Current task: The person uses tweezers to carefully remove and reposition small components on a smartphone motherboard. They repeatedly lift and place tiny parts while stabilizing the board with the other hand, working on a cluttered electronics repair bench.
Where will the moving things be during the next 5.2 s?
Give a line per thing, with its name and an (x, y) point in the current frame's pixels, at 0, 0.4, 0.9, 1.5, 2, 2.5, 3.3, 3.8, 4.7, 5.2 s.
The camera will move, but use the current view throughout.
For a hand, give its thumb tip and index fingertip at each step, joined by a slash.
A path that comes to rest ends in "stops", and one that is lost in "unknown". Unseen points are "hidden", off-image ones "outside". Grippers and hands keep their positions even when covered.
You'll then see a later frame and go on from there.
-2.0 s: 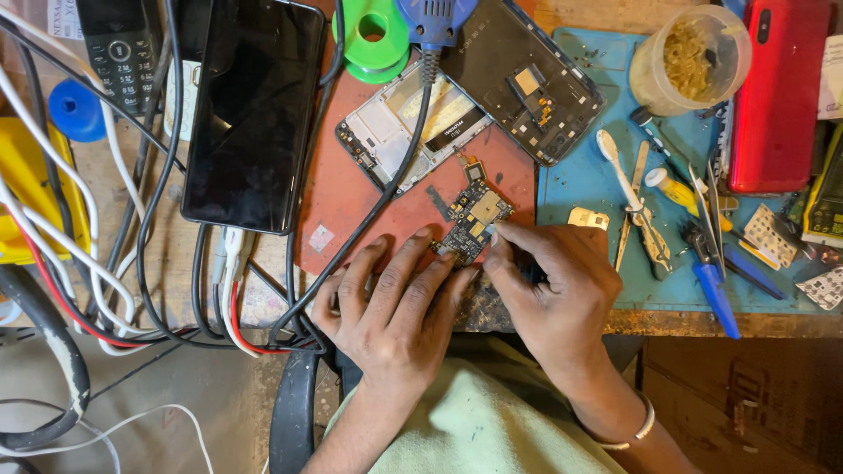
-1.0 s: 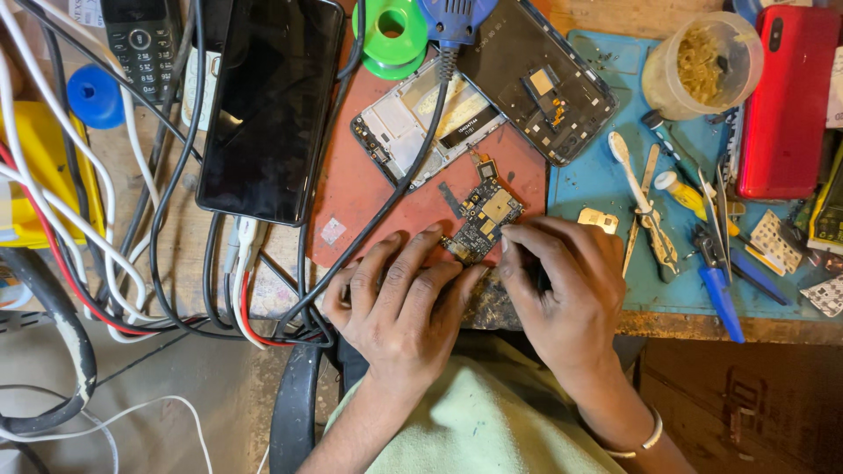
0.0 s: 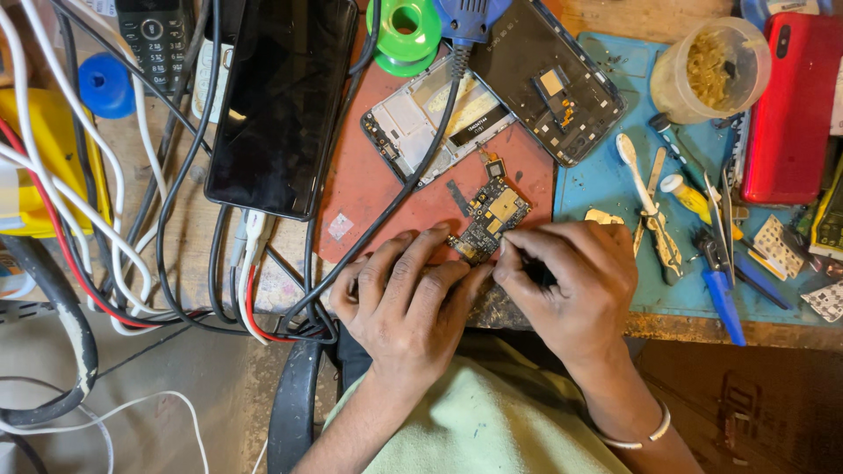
right hand: (508, 245)/(518, 233) (509, 245)/(516, 233) (508, 247)/(518, 231) (520, 239)/(528, 219) (514, 239)/(522, 222) stops

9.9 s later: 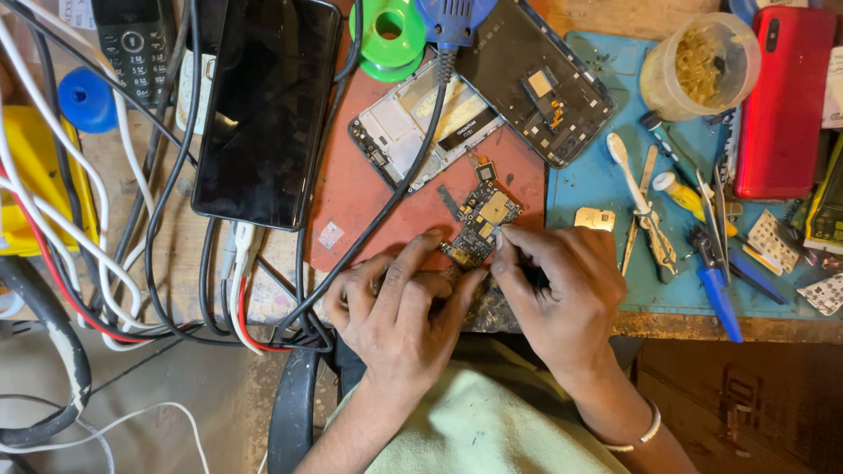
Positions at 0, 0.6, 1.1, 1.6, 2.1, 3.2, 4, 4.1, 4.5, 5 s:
left hand: (476, 265)/(441, 277) (478, 266)/(440, 284) (477, 265)/(442, 283) (470, 268)/(434, 286) (462, 272)/(429, 288) (479, 269)/(442, 287) (477, 266)/(437, 282) (476, 268)/(442, 288) (470, 268)/(432, 284) (456, 273)/(430, 278)
right hand: (503, 244)/(510, 230) (503, 246)/(513, 229) (501, 247)/(512, 232) (495, 251)/(512, 231) (494, 252)/(512, 235) (498, 249)/(511, 235) (498, 251)/(511, 234) (499, 252)/(511, 235) (496, 252)/(513, 236) (489, 256)/(512, 239)

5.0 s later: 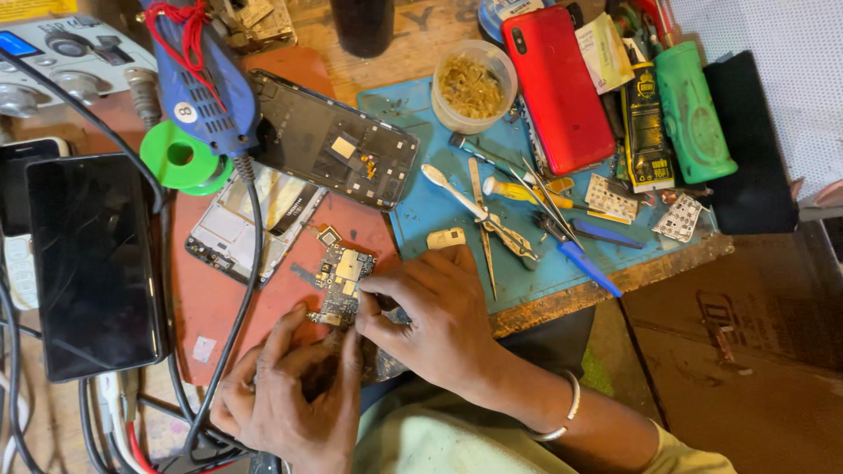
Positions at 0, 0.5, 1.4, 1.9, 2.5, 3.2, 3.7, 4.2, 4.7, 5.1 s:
curved metal tweezers: (553, 205) (553, 205) (553, 205) (553, 205) (553, 205) (553, 205) (553, 205) (559, 191) (529, 259) (447, 338)
tiny gray square component: (358, 286) (360, 292) (373, 295) (368, 302) (360, 293) (366, 293) (426, 288) hidden hidden hidden
left hand: (352, 326)/(320, 344) (341, 333)/(301, 327) (333, 325)/(278, 300) (337, 333)/(280, 324) (347, 334)/(312, 348) (354, 336)/(313, 337) (356, 339)/(325, 351) (351, 329)/(315, 338) (351, 323)/(326, 330) (353, 328)/(325, 320)
right hand: (363, 304)/(367, 285) (366, 305)/(372, 288) (382, 303)/(386, 291) (376, 308)/(381, 290) (369, 301)/(371, 282) (378, 303)/(382, 287) (447, 300)/(451, 281) (560, 216)/(575, 202) (552, 295)/(541, 247) (467, 340)/(472, 296)

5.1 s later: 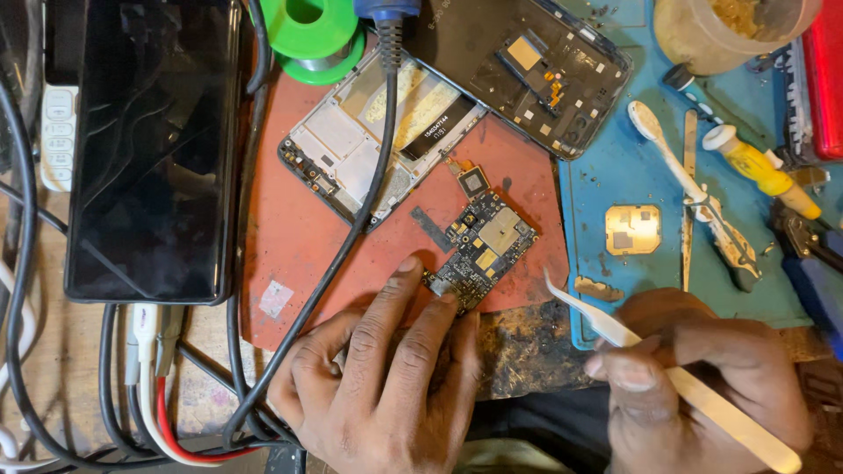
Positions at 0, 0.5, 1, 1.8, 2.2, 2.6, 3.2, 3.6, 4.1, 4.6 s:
curved metal tweezers: (665, 373) (593, 353) (556, 365) (559, 365) (561, 362) (563, 367) (561, 362) (563, 367) (609, 355) (598, 358)
right hand: (695, 383)/(691, 314) (557, 335)/(584, 295) (516, 350)/(544, 311) (521, 343)/(542, 304) (517, 335)/(535, 298) (518, 336)/(537, 297) (516, 341)/(537, 298) (517, 342)/(537, 299) (555, 333)/(584, 282) (536, 320)/(553, 286)

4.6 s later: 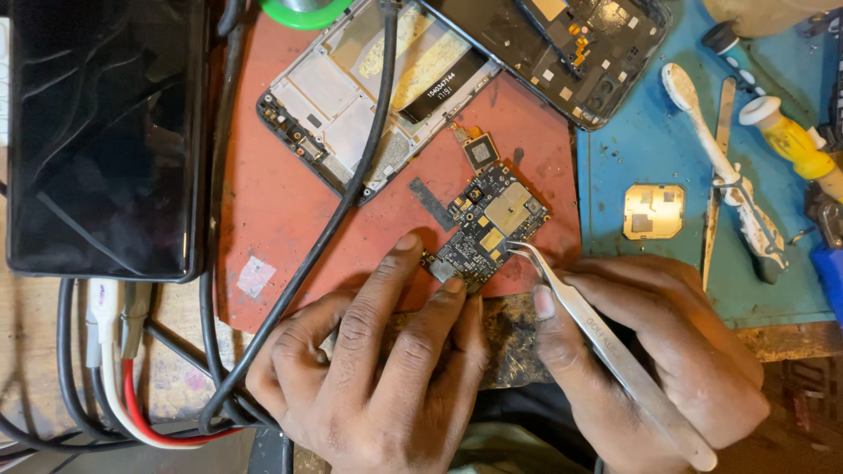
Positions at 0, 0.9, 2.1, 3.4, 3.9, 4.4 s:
curved metal tweezers: (613, 353) (600, 352) (594, 357) (593, 347) (595, 345) (597, 342)
right hand: (542, 307)/(564, 271) (524, 297)/(548, 259) (535, 300)/(563, 273) (530, 293)/(557, 269) (535, 286)/(560, 271) (537, 286)/(561, 270)

